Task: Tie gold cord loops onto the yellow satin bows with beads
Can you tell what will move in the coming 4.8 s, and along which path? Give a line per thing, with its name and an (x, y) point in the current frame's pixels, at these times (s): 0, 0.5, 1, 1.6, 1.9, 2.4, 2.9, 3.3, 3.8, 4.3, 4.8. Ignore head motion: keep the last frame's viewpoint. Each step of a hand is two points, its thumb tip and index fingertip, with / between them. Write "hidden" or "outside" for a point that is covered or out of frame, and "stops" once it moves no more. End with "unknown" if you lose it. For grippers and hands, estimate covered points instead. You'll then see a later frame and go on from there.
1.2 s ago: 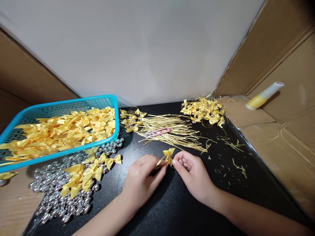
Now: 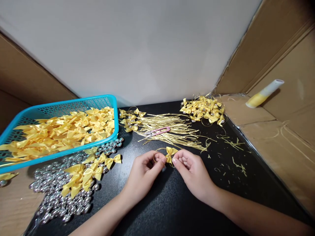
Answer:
thin gold cord: (160, 149) (159, 151) (159, 154) (161, 157) (160, 156) (158, 158) (161, 161) (159, 159) (157, 159) stops

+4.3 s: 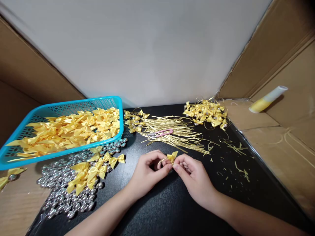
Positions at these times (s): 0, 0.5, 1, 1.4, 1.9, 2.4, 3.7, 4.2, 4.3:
yellow satin bow with bead: (172, 158) (170, 158) (171, 159) (170, 156) (171, 156) (162, 109) (169, 119) (173, 111) (174, 111)
thin gold cord: (160, 162) (159, 162) (159, 162) (160, 159) (164, 157) (157, 113) (156, 118) (154, 112) (155, 113)
left hand: (172, 165)/(169, 168) (168, 162)/(166, 167) (168, 164)/(167, 168) (170, 162)/(169, 161) (174, 163)/(170, 159) (174, 116)/(164, 112) (176, 122)/(173, 118) (177, 115)/(170, 113) (181, 117)/(172, 116)
right hand: (174, 164)/(173, 170) (174, 165)/(172, 167) (174, 164)/(174, 170) (174, 161)/(173, 167) (174, 161)/(172, 167) (188, 122)/(181, 126) (175, 115)/(173, 124) (176, 108)/(177, 110) (178, 108)/(179, 109)

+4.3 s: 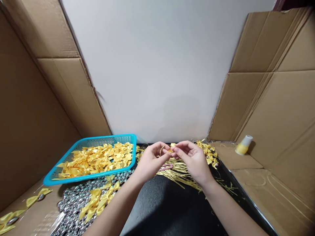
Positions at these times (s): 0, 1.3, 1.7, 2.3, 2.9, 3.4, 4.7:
thin gold cord: (162, 149) (165, 149) (164, 149) (164, 150) (163, 149) (164, 150) (177, 152)
left hand: (176, 152)/(172, 151) (173, 150)/(169, 150) (172, 150)/(168, 151) (172, 151)/(168, 150) (170, 150)/(167, 150) (170, 153)/(167, 153) (168, 153)/(170, 150)
right hand: (174, 147)/(175, 147) (174, 151)/(173, 150) (173, 151)/(173, 148) (177, 148)/(178, 145) (173, 152)/(171, 153) (174, 148)/(176, 147) (188, 147)/(189, 144)

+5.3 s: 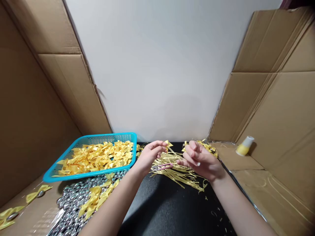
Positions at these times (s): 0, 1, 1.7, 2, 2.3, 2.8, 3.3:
yellow satin bow with bead: (167, 145) (165, 143) (169, 159) (169, 162) (169, 166) (169, 167) (169, 171)
thin gold cord: (175, 153) (174, 154) (200, 142) (217, 139) (229, 142) (230, 143) (232, 146)
left hand: (165, 149)/(167, 146) (166, 147)/(166, 146) (171, 160)/(170, 156) (171, 165)/(170, 160) (170, 170)/(170, 165) (168, 170)/(167, 165) (168, 176)/(166, 169)
right hand: (195, 154)/(195, 152) (190, 156)/(192, 153) (218, 135)/(221, 134) (238, 126)/(247, 125) (264, 123)/(281, 120) (267, 125)/(282, 122) (275, 130)/(294, 124)

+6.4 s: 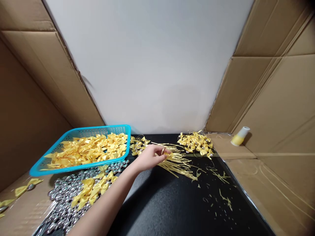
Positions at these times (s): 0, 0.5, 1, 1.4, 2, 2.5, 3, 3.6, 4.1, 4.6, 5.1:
yellow satin bow with bead: (167, 154) (167, 187) (169, 188) (176, 189) (173, 193) (174, 194) (177, 198) (177, 200) (179, 203) (175, 203) (174, 200)
thin gold cord: (231, 155) (199, 176) (187, 179) (168, 179) (181, 199) (169, 184) (181, 183) (175, 184) (180, 193) (179, 197) (182, 194)
left hand: (168, 157)/(170, 157) (167, 185)/(167, 185) (162, 194)/(166, 192) (170, 219)/(177, 192) (169, 222)/(177, 196) (170, 221)/(177, 197) (172, 220)/(180, 203) (179, 234)/(182, 208) (177, 233)/(182, 210) (173, 202)/(171, 212) (170, 195)/(168, 209)

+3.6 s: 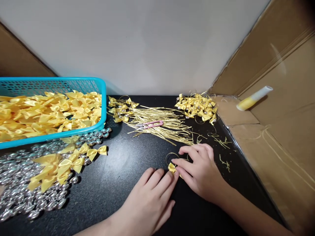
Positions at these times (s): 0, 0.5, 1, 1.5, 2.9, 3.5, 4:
thin gold cord: (171, 154) (177, 162) (176, 167) (181, 165) (173, 162) (175, 166) (178, 167)
left hand: (175, 200)/(179, 177) (173, 200)/(180, 179) (170, 174)/(168, 183) (166, 168)/(164, 181) (167, 170)/(165, 178) (163, 170)/(160, 179) (164, 171)/(161, 179)
right hand: (178, 166)/(173, 164) (183, 170)/(179, 172) (178, 172)/(176, 173) (182, 168)/(181, 171) (178, 170)/(176, 172) (173, 171)/(171, 168) (176, 171)/(175, 175)

